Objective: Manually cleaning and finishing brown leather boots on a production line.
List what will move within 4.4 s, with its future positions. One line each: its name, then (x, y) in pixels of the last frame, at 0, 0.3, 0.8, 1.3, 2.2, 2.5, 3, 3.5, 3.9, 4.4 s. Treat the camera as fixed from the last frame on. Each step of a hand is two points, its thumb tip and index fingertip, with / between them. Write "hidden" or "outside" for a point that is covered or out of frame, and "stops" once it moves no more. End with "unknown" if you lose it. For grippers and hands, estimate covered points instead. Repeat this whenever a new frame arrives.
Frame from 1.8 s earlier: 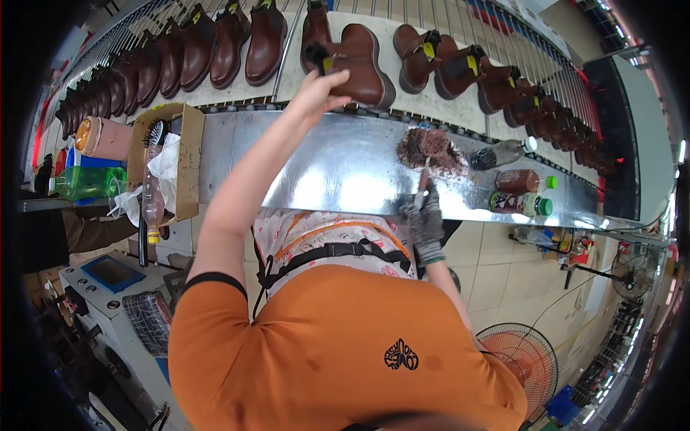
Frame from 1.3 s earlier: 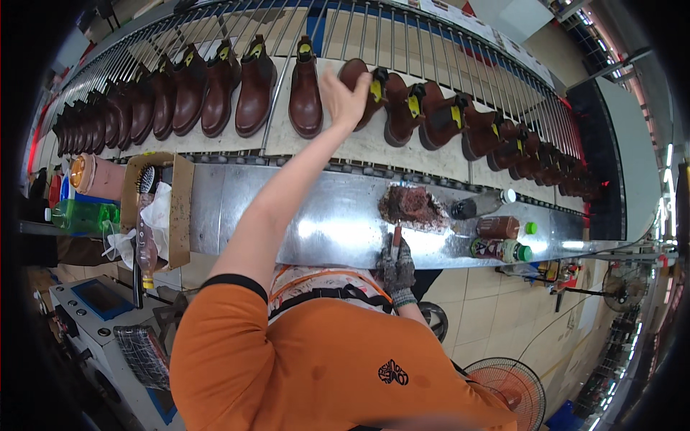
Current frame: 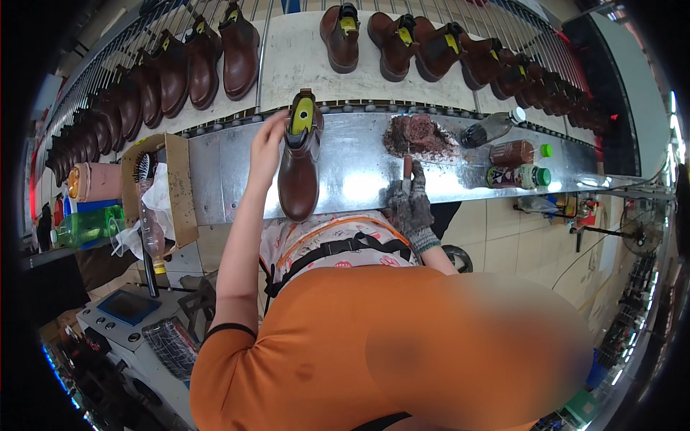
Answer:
brown leather ankle boot: (300, 159) (295, 164) (298, 159) (301, 160) (284, 146) (279, 142) (272, 139) (293, 132) (296, 134) (306, 158)
syringe of brown paste: (406, 173) (408, 177) (407, 165) (369, 145) (331, 146) (324, 153) (328, 166) (362, 179) (376, 176) (382, 166)
left hand: (282, 123)/(290, 116) (298, 79)/(317, 102) (253, 104)/(286, 145) (267, 109)/(298, 148) (226, 96)/(259, 126) (217, 96)/(245, 121) (214, 96)/(240, 111) (227, 81)/(257, 78) (258, 85)/(247, 80) (283, 157)/(252, 153)
right hand: (399, 189)/(412, 167) (398, 197)/(413, 172) (411, 194)/(408, 183) (384, 201)/(377, 173) (349, 189)/(336, 174) (343, 185)/(329, 176) (356, 185)/(343, 186) (395, 170)/(367, 184) (421, 166)/(380, 179) (392, 171)/(381, 172)

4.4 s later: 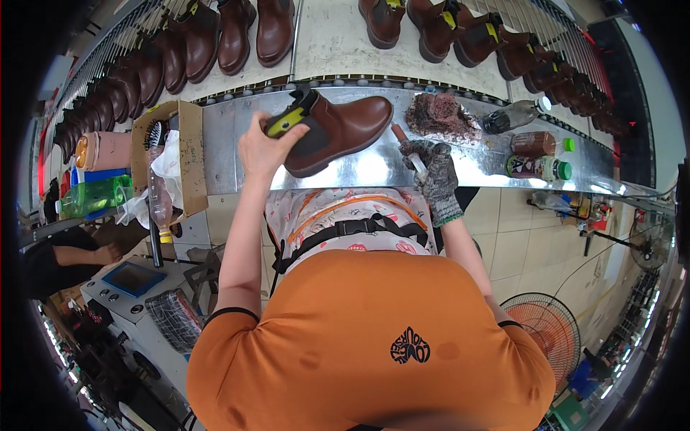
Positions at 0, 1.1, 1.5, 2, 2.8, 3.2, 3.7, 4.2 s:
brown leather ankle boot: (329, 129) (371, 133) (369, 124) (338, 10) (351, 14) stops
brown leather ankle boot: (274, 29) (274, 29) (274, 29) (274, 29) (278, 6) (282, 38) (306, 123) (303, 129)
syringe of brown paste: (406, 144) (428, 184) (433, 182) (435, 145) (431, 157) (430, 149) (428, 151) (441, 149)
left hand: (304, 127)/(272, 122) (363, 150)/(366, 163) (346, 126)/(366, 143) (350, 13)/(342, 22) (294, 26)/(266, 27) (297, 51)/(272, 55) (306, 143)/(290, 127) (289, 45)/(317, 71)
right hand: (417, 150)/(405, 150) (445, 220)/(433, 207) (451, 216)/(442, 201) (421, 166)/(436, 144) (422, 165)/(420, 158) (418, 164)/(417, 156) (421, 167)/(435, 149) (437, 157)/(442, 146)

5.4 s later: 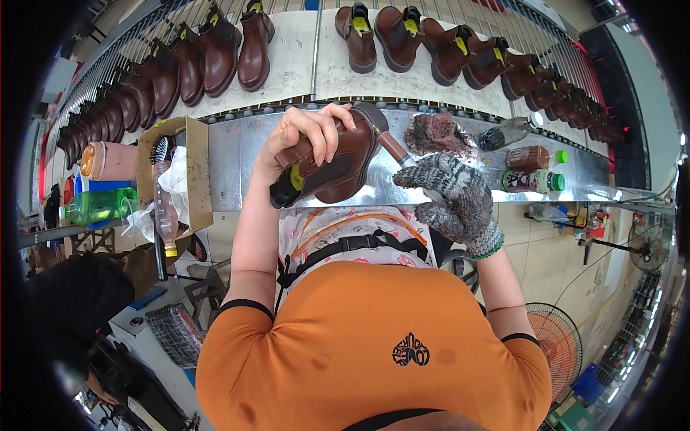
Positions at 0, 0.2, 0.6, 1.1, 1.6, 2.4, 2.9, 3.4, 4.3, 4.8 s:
brown leather ankle boot: (332, 156) (332, 156) (315, 144) (294, 129) (302, 127) (313, 144) (330, 157) (336, 157) stops
syringe of brown paste: (397, 152) (394, 151) (372, 147) (351, 159) (369, 170) (394, 161) (368, 155) (387, 188) (434, 172) (386, 185)
left hand: (285, 137)/(318, 164) (286, 138)/(319, 164) (248, 105)/(291, 137) (222, 83)/(253, 98) (238, 77)/(266, 79) (283, 133)/(260, 128) (321, 196)/(306, 183) (340, 197)/(327, 183) stops
right hand: (412, 211)/(406, 180) (410, 208)/(405, 180) (395, 188)/(384, 177) (370, 180)/(361, 180) (397, 163)/(374, 177) (398, 170)/(391, 168) (384, 171)/(369, 162) (408, 209)/(400, 203) (437, 194)/(435, 187) (403, 211)/(397, 197)

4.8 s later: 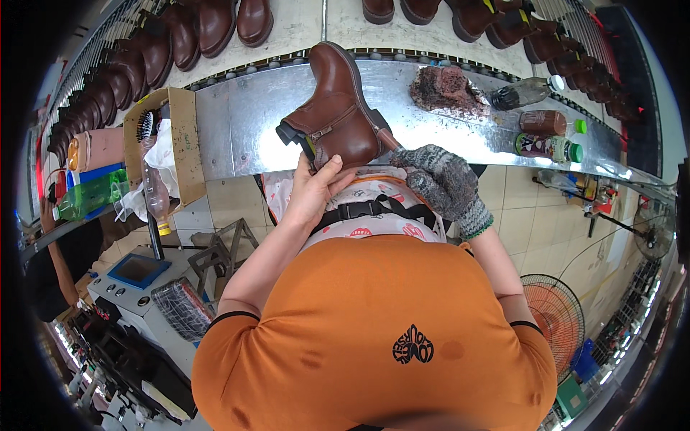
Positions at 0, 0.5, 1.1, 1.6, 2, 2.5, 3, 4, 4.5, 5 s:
brown leather ankle boot: (336, 112) (338, 107) (318, 109) (293, 89) (295, 85) (317, 94) (320, 91) stops
syringe of brown paste: (392, 144) (404, 151) (415, 132) (420, 122) hidden hidden hidden hidden hidden hidden
white wiping cloth: (161, 151) (161, 151) (161, 151) (161, 151) (169, 143) (243, 114) (249, 107) (244, 106) (248, 116) (164, 169)
left hand: (338, 154)/(327, 143) (334, 137)/(331, 131) (293, 133)/(293, 128) (199, 93)/(191, 78) (161, 153)/(159, 146) (247, 107)/(243, 106) (266, 104)/(264, 100) (272, 101)/(275, 97) (281, 111)/(281, 108) (149, 181)/(149, 179)
right hand: (412, 174)/(405, 158) (425, 190)/(415, 180) (469, 149)/(482, 117) (422, 152)/(418, 135) (292, 91)/(299, 37) (305, 86)/(326, 64) (306, 84)/(328, 65) (308, 83)/(331, 63) (309, 83)/(333, 60) (318, 74)/(335, 56)

